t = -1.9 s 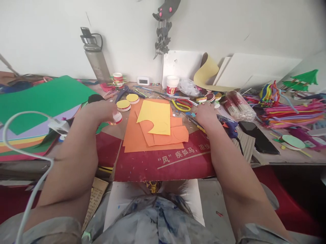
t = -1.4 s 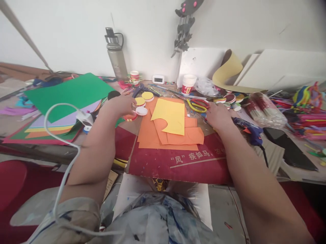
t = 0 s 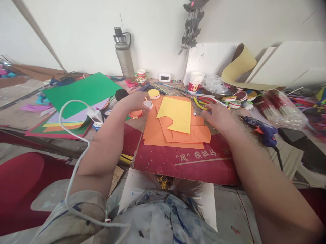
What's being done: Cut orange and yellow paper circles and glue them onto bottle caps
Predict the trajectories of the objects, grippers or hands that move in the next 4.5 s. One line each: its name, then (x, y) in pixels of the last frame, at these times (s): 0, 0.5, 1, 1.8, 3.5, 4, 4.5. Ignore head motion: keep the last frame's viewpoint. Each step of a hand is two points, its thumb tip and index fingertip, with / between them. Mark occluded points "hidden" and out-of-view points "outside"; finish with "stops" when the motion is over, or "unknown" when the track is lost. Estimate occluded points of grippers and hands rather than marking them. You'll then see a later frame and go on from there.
white-topped round cap: (148, 104) (138, 109) (137, 110) (136, 110) (128, 102) stops
large yellow paper sheet: (177, 114) (177, 114) (177, 114) (177, 114) (181, 100) (192, 88) (167, 78)
thin white pen: (219, 102) (219, 103) (219, 103) (219, 103) (211, 94) (222, 91) (213, 92)
left hand: (147, 110)/(149, 101) (138, 115)/(138, 105) (137, 114)/(138, 107) (135, 115)/(137, 108) (167, 102)/(163, 93) (187, 84)/(186, 80) (162, 81)/(161, 77)
right hand: (203, 111)/(203, 108) (202, 112)/(200, 111) (202, 111)/(199, 110) (199, 111)/(196, 112) (191, 105)/(195, 106) (204, 96)/(207, 99) (224, 79)/(217, 96)

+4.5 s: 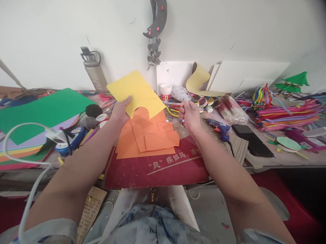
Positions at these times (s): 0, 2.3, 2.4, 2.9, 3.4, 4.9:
large yellow paper sheet: (136, 94) (157, 117) (155, 117) (163, 102) (166, 91) (150, 72)
yellow-handled scissors: (172, 111) (186, 104) (185, 104) (192, 106) (197, 103) (162, 116)
left hand: (133, 96)/(132, 93) (149, 114)/(149, 110) (147, 113)/(149, 109) (129, 90)/(148, 102) (156, 111)/(155, 105) (145, 97)/(143, 93)
right hand: (182, 93)/(181, 106) (175, 101)/(179, 103) (175, 100)/(178, 103) (176, 103)/(185, 100) (181, 103)/(188, 98) (150, 118)/(162, 124)

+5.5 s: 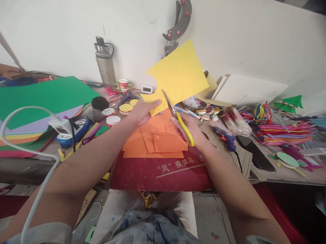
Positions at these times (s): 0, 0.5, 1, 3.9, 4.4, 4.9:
large yellow paper sheet: (177, 76) (179, 76) (180, 87) (164, 125) stops
left hand: (165, 101)/(161, 96) (163, 100)/(159, 97) (160, 105)/(158, 101) (169, 105)/(162, 102) (172, 110)/(164, 107) (171, 111)/(164, 107)

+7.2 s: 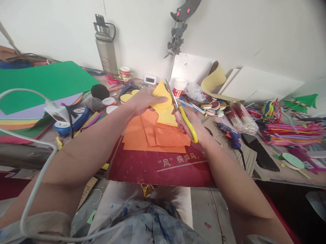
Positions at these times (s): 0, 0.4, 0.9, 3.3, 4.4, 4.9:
left hand: (171, 101)/(166, 98) (171, 99)/(163, 98) (172, 100)/(164, 100) (174, 93)/(169, 92) stops

